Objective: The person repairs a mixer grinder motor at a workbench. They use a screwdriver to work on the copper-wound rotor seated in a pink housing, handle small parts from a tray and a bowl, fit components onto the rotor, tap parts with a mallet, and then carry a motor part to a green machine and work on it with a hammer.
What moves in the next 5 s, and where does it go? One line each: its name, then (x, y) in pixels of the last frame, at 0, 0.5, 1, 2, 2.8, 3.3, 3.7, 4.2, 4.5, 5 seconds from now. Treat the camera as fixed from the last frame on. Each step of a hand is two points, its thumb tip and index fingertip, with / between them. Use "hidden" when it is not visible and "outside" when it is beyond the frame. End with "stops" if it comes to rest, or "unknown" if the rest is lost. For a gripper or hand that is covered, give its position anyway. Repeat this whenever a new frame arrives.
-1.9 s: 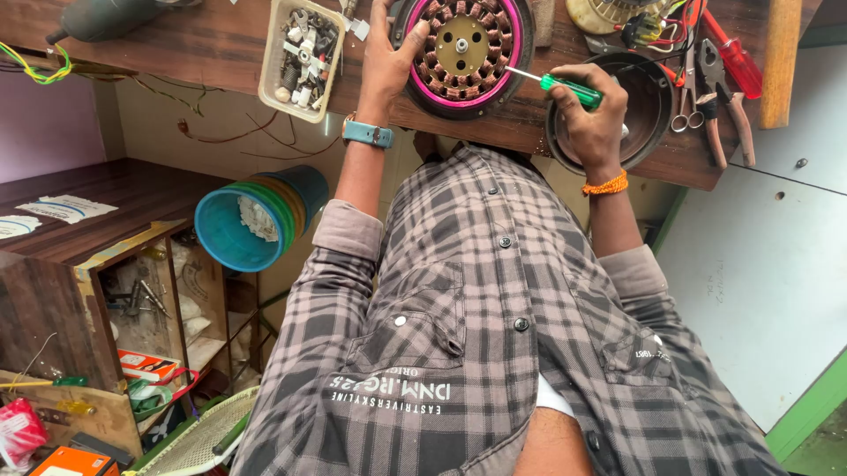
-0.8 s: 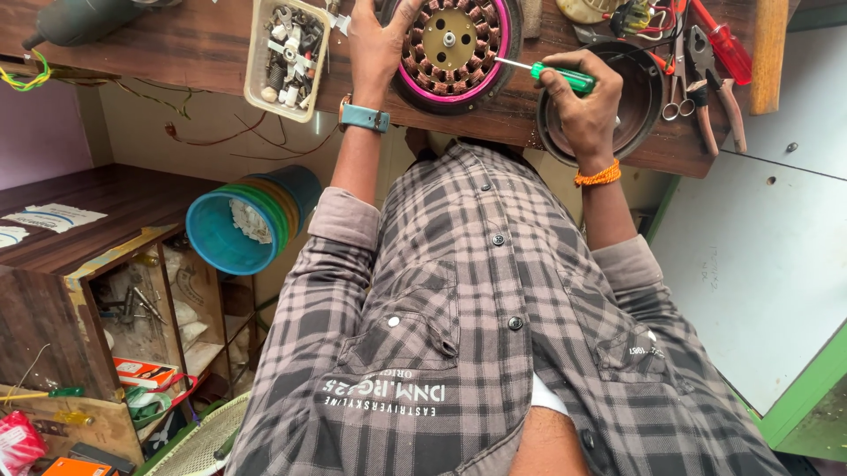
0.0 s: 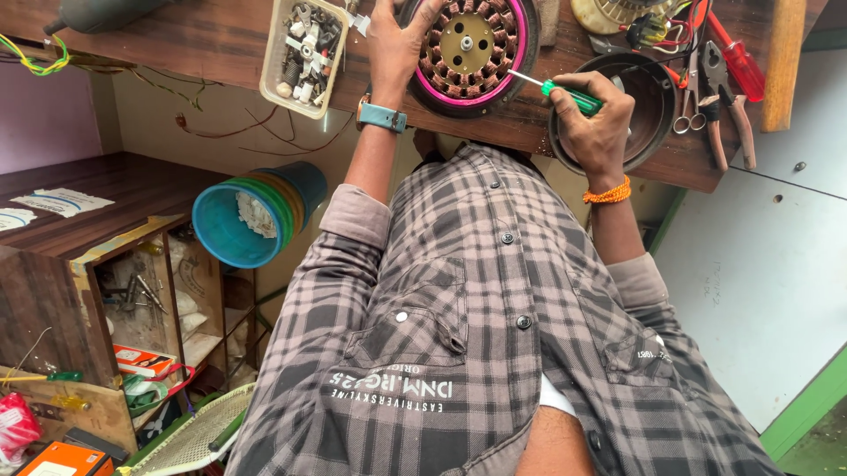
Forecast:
green-handled screwdriver: (555, 90) (552, 97) (566, 76) (560, 71) (560, 68) (556, 70) (557, 70) (559, 66) (558, 64) (575, 68)
left hand: (439, 5)/outside (440, 0)/outside outside outside outside outside outside (433, 21)/outside (437, 21)/outside (437, 16)/outside
right hand: (551, 88)/(555, 79) (553, 94)/(555, 83) (565, 73)/(568, 63) (566, 65)/(563, 60) (556, 65)/(560, 54) (557, 67)/(556, 58) (559, 62)/(561, 58) (563, 59)/(567, 58) (562, 57)/(570, 58) (579, 66)/(587, 64)

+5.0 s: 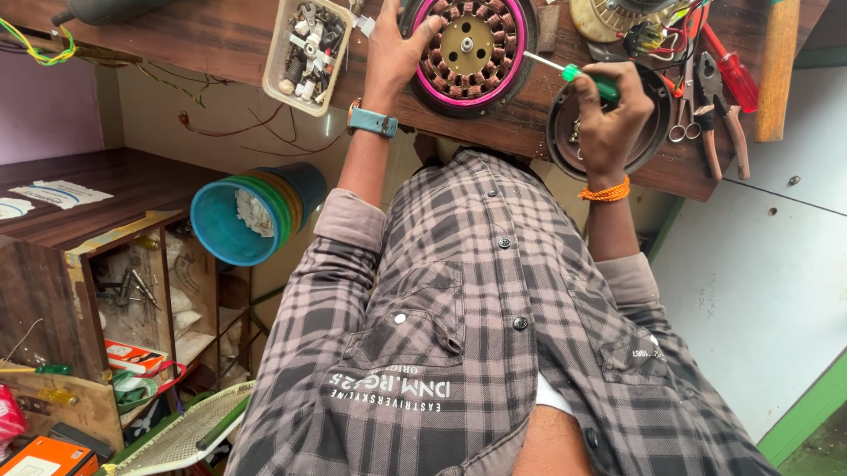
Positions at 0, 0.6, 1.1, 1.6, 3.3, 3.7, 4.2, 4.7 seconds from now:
green-handled screwdriver: (573, 74) (553, 67) (559, 72) (557, 64) (553, 75) (559, 79) (553, 78) (557, 65)
left hand: (440, 20)/outside (439, 7)/outside (441, 6)/outside (437, 7)/outside outside outside stops
right hand: (577, 72)/(586, 70) (549, 68)/(561, 67) (554, 70)/(564, 67) (562, 57)/(564, 56) (557, 71)/(560, 72) (563, 78)/(570, 75) (555, 78)/(563, 73) (561, 58)/(569, 54)

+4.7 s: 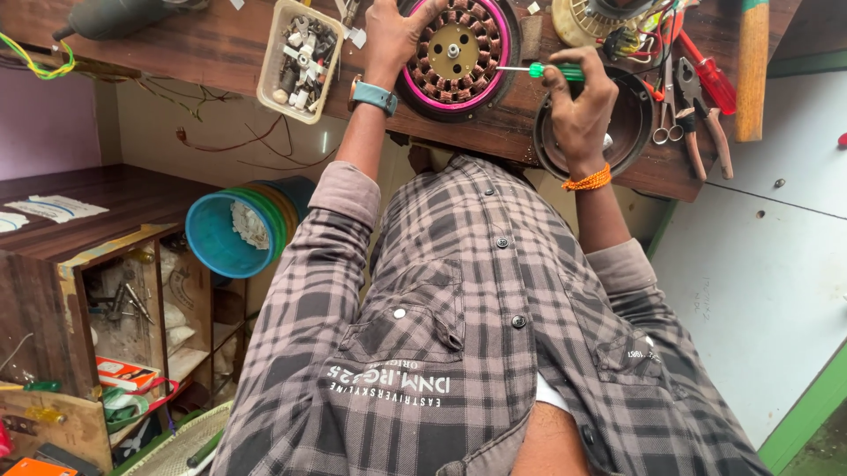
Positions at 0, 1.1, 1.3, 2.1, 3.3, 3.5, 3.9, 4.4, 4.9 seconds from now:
left hand: outside (435, 31)/outside (434, 30)/outside (432, 28)/outside (437, 11)/(415, 3) (439, 12)/(416, 2) (437, 13)/(419, 2) (446, 3)/outside (450, 2)/outside
right hand: (545, 64)/(553, 61) (554, 68)/(555, 64) (555, 74)/(555, 69) (546, 87)/(547, 77) (544, 83)/(546, 71) (552, 82)/(551, 69) (549, 83)/(547, 70) (550, 76)/(551, 66) (551, 72)/(554, 66)

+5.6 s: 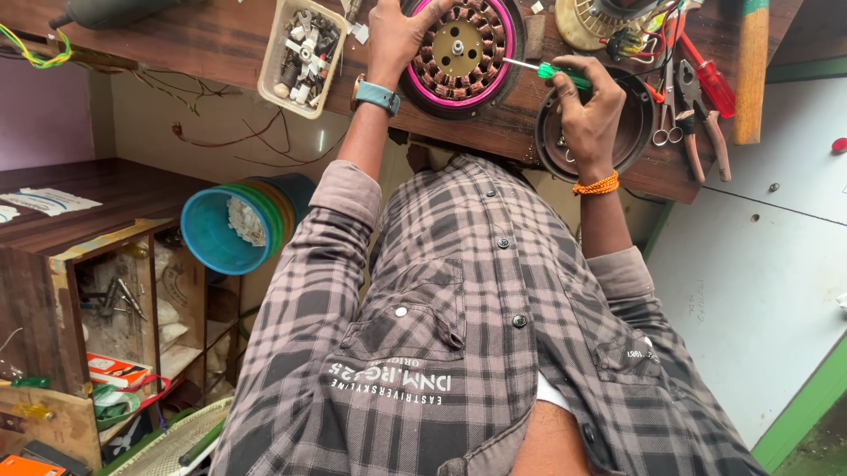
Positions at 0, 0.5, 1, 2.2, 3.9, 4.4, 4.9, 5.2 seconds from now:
green-handled screwdriver: (548, 71) (564, 68) (544, 62) (537, 41) outside outside outside (709, 62)
left hand: outside outside (437, 15)/outside (444, 1)/outside unknown
right hand: (554, 73)/(557, 62) (569, 71)/(569, 62) (549, 66)/(551, 53) (547, 40)/(547, 19) outside outside (809, 46)/(787, 49) (730, 63)/(709, 73)

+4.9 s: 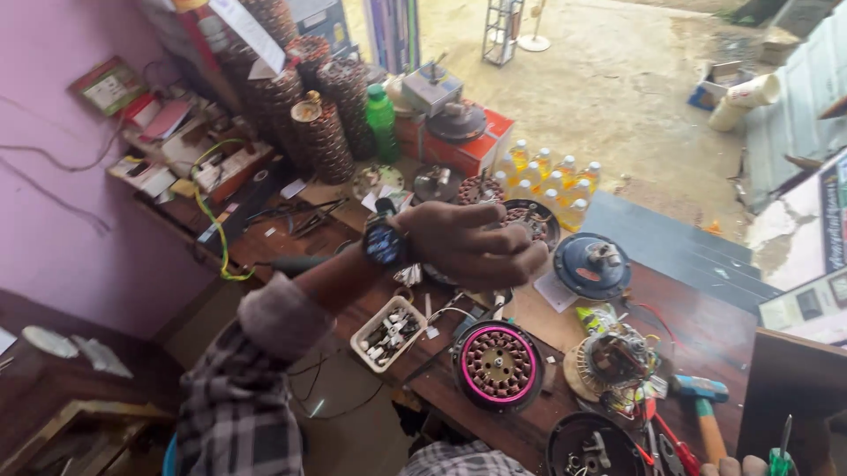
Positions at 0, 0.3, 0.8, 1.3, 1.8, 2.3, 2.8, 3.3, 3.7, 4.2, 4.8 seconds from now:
green-handled screwdriver: (781, 459) (683, 444) (601, 428) (564, 411) (548, 401) (530, 400) (543, 397) (545, 391) (548, 410) stops
copper-wound rotor in pink housing: (499, 364) (499, 364) (499, 364) (491, 371) (485, 371) stops
left hand: (519, 276)/(531, 263) (482, 293)/(493, 290) (488, 321)/(494, 315) (456, 358)/(452, 338) (458, 361)/(447, 339) (487, 369)/(456, 330) (466, 370)/(455, 333) (462, 365)/(460, 332) (471, 348)/(461, 329) stops
right hand: (756, 458)/(738, 452) (701, 453)/(685, 454) (626, 449)/(614, 435) (566, 413)/(573, 405) (548, 402)/(555, 398) (522, 401)/(532, 388) (546, 397)/(547, 396) (542, 388)/(547, 386) (552, 404)/(550, 405) (551, 412)/(546, 413) (555, 410)/(545, 410)

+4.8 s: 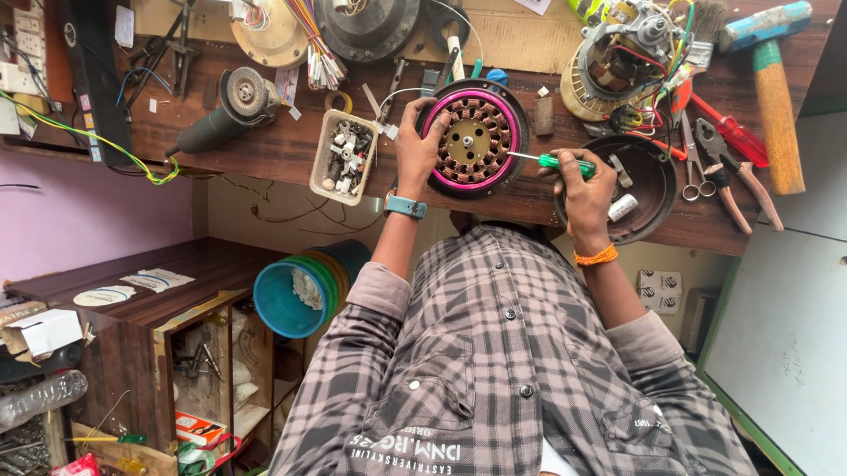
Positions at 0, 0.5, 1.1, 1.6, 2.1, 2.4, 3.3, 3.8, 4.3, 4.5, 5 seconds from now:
green-handled screwdriver: (551, 161) (537, 171) (547, 165) (554, 170) (555, 165) (547, 172) (557, 162) (558, 168) (557, 163) (564, 161) (554, 159)
left hand: (447, 115)/(433, 103) (449, 113)/(436, 101) (451, 111)/(440, 99) (453, 117)/(438, 100) (453, 117)/(440, 100) (453, 118)/(440, 101) (461, 108)/(443, 100) (460, 128)/(442, 97) stops
right hand: (561, 152)/(550, 155) (538, 169)/(539, 162) (548, 162)/(547, 155) (563, 165)/(556, 160) (569, 155)/(556, 156) (557, 165)/(553, 160) (563, 157)/(560, 153) (569, 158)/(558, 158) (568, 153)/(559, 154) (572, 154)/(565, 153) (564, 154)/(559, 153)

